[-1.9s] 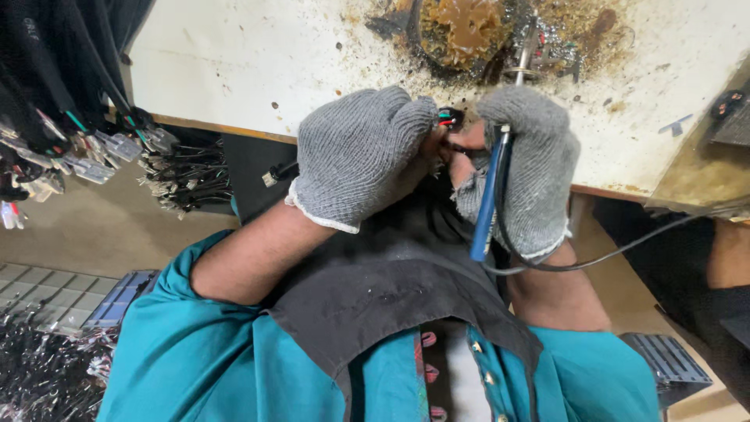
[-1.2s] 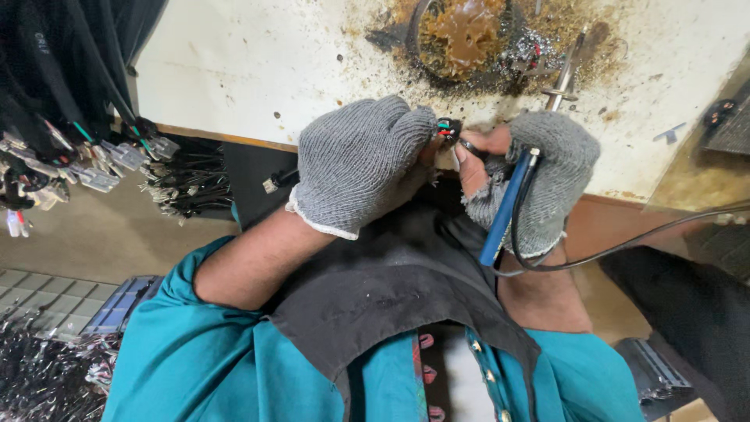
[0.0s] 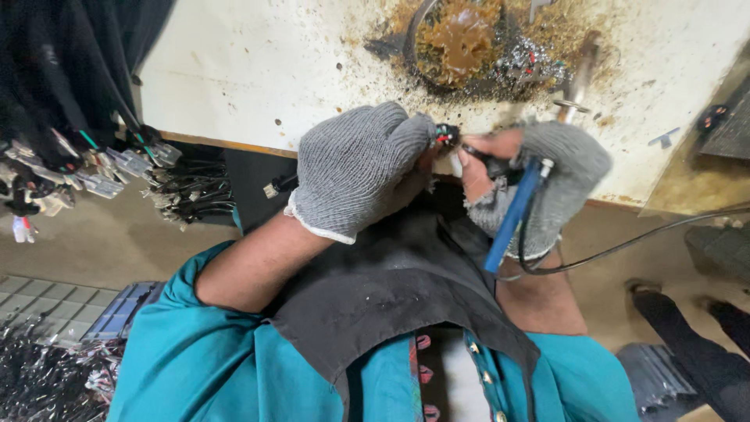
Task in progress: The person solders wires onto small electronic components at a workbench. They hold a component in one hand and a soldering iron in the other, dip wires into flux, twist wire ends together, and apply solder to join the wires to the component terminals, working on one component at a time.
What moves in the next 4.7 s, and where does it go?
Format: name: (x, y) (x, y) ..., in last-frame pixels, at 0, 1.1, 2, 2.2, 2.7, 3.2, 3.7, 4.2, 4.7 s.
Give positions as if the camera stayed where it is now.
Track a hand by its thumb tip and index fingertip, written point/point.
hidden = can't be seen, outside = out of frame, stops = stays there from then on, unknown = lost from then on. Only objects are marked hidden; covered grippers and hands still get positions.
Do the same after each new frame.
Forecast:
blue-handled soldering iron: (540, 168) (527, 170) (525, 174) (555, 200) (526, 210) (518, 221) (523, 238) (528, 197) (529, 203)
black three-wire cable: hidden hidden (113, 93) (389, 199) (417, 207) (407, 216) (415, 208) (426, 230) (405, 200)
black round plug insert: hidden (478, 136) (455, 143) (447, 149) stops
left hand: (426, 151)/(417, 136) (587, 99)/(586, 43) (159, 126)/(155, 128) (352, 220)/(356, 202) (425, 226)/(421, 201) (421, 212)/(408, 219) (414, 199)/(399, 210) (418, 239)/(436, 217) (424, 213)/(415, 202)
right hand: (469, 150)/(491, 137) (498, 147)/(502, 132) (456, 153)/(480, 141) (469, 186)/(482, 170) (444, 206)/(449, 193) (447, 211)/(445, 195) (442, 211)/(445, 203) (455, 206)/(514, 169) (451, 189)/(453, 189)

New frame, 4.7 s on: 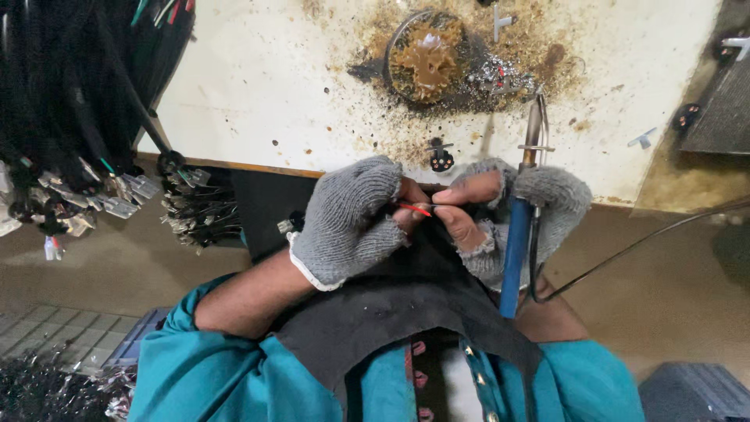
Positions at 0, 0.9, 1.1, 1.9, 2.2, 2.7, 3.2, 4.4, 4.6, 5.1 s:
blue-handled soldering iron: (523, 205) (515, 199) (508, 222) (506, 165) (498, 172) (498, 204) (485, 226) (477, 229) (477, 229) (467, 234)
black three-wire cable: (401, 206) (398, 205) (389, 208) (361, 80) (345, 127) (399, 168) (414, 165) stops
black round plug insert: (441, 159) (441, 159) (441, 159) (444, 150) (438, 151) (431, 146) (433, 141) stops
left hand: (418, 217)/(409, 207) (411, 217)/(391, 201) (412, 211)/(391, 198) (400, 80)/(383, 71) (393, 118)/(374, 121) (411, 182)/(409, 159) (413, 173)/(411, 153) stops
right hand: (447, 195)/(448, 195) (444, 209)/(442, 200) (434, 206)/(440, 200) (442, 163)/(469, 159) (437, 166)/(457, 163) (465, 234)/(483, 178) (455, 225)/(464, 209) (456, 228)/(464, 213) (453, 216)/(461, 217) (443, 216)/(458, 243)

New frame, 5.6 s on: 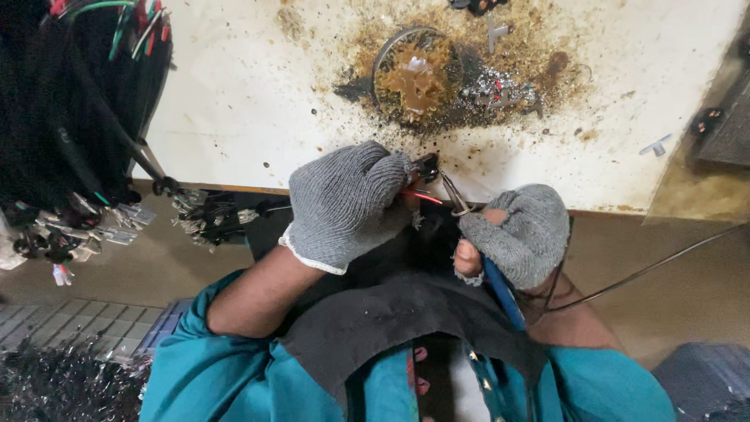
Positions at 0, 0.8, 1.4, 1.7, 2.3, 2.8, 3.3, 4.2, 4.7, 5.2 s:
blue-handled soldering iron: (478, 246) (502, 191) (504, 195) (501, 202) (504, 209) (512, 242) (510, 236) (536, 203) (532, 204) (524, 203)
black three-wire cable: (408, 192) (407, 192) (406, 193) (406, 196) (413, 196) (409, 221) (401, 228) (328, 97) (326, 99) (350, 135)
black round plug insert: (427, 166) (425, 169) (423, 167) (421, 169) (423, 186) (417, 206) (403, 183) (347, 25) (348, 30) (356, 90)
left hand: (414, 196)/(402, 184) (413, 197)/(401, 181) (410, 197)/(398, 182) (412, 198)/(399, 180) (404, 229)/(401, 195) (397, 244)/(417, 214) (399, 246)/(399, 226) (370, 99)/(342, 103) (368, 96)/(348, 104) (385, 144)/(363, 159)
right hand: (459, 229)/(475, 228) (447, 187)/(467, 174) (448, 192)/(456, 173) (433, 196)/(447, 179) (443, 198)/(436, 188) (440, 233)/(440, 215) (439, 237)/(438, 224) (462, 171)/(469, 171) (457, 179)/(465, 179) (449, 176)/(463, 166)

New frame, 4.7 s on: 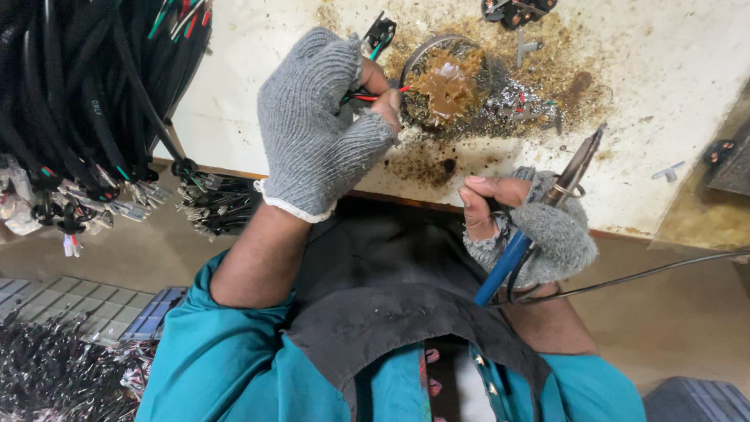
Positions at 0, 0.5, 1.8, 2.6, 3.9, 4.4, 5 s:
blue-handled soldering iron: (541, 218) (534, 216) (488, 199) (480, 254) (481, 258) (475, 258) (470, 258)
black three-wire cable: (352, 96) (372, 133) (419, 185) (416, 187) stops
black round plug insert: (380, 32) (383, 90) (429, 173) stops
left hand: (392, 98)/(372, 103) (405, 145)/(382, 157) (414, 197)/(417, 178) (414, 202)/(417, 172) stops
right hand: (470, 187)/(477, 188) (462, 184)/(477, 175) (442, 178)/(453, 176) (453, 247)/(461, 226) (462, 245)/(467, 226) (450, 251)/(450, 234) (453, 250)/(463, 232)

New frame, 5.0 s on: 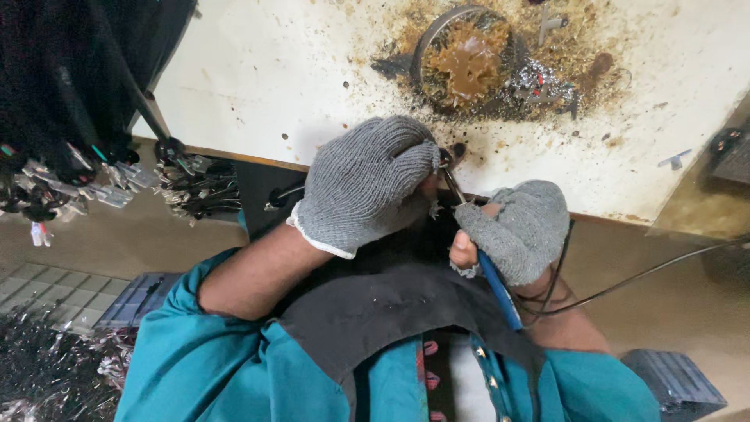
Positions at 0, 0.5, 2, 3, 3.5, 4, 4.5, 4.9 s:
blue-handled soldering iron: (478, 244) (683, 113) (531, 167) (553, 198) (555, 210) (504, 236) (519, 189) (558, 219)
black three-wire cable: (429, 176) (426, 175) (430, 176) (427, 162) (380, 187) hidden hidden hidden
black round plug insert: (444, 157) (438, 164) (440, 166) (453, 161) (476, 176) hidden hidden hidden
black round plug insert: hidden hidden (492, 143) (482, 142) (482, 142) (472, 150) (462, 158) (452, 165)
left hand: (426, 190)/(431, 158) (421, 187)/(422, 167) (427, 181)/(424, 168) (423, 176)/(420, 165) (376, 215)/(382, 156) unknown
right hand: (460, 236)/(471, 218) (621, 73)/(699, 30) (480, 157)/(501, 148) (480, 168)/(494, 149) (478, 183)/(494, 154) (487, 172)/(499, 157) (449, 167)/(477, 149) (487, 203)/(503, 174)

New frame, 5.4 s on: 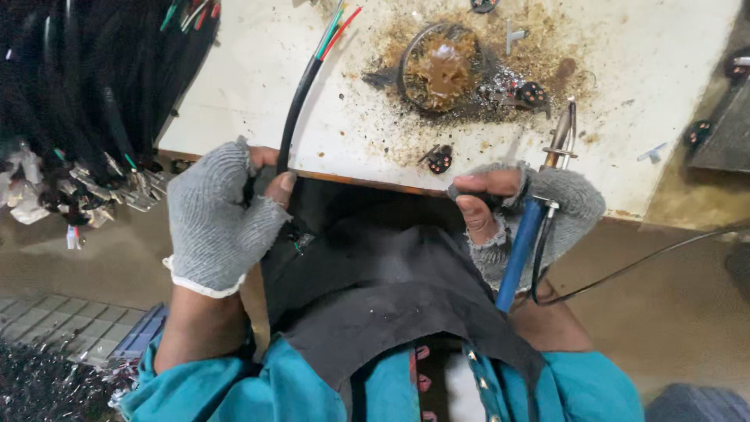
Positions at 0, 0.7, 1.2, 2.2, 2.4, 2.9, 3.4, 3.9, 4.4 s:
blue-handled soldering iron: (538, 206) (518, 202) (517, 200) (559, 237) (508, 225) (521, 217) (528, 216) (520, 214) (532, 172)
black three-wire cable: hidden hidden hidden (385, 236) (416, 232) (422, 217) (390, 215) (397, 206) (364, 86)
left hand: (291, 181)/(277, 166) (256, 185)/(222, 175) (78, 85)/(33, 86) (346, 260)/(354, 234) (391, 263)/(399, 230) (406, 247)/(414, 217) (416, 227)/(410, 211) (402, 232)/(402, 189) (408, 91)/(377, 82)
right hand: (457, 186)/(473, 186) (452, 195)/(495, 183) (449, 182)/(455, 176) (469, 239)/(478, 224) (442, 234)/(450, 225) (446, 212)/(446, 210) (434, 220)/(439, 215) (444, 230)/(446, 216) (464, 145)/(477, 152)

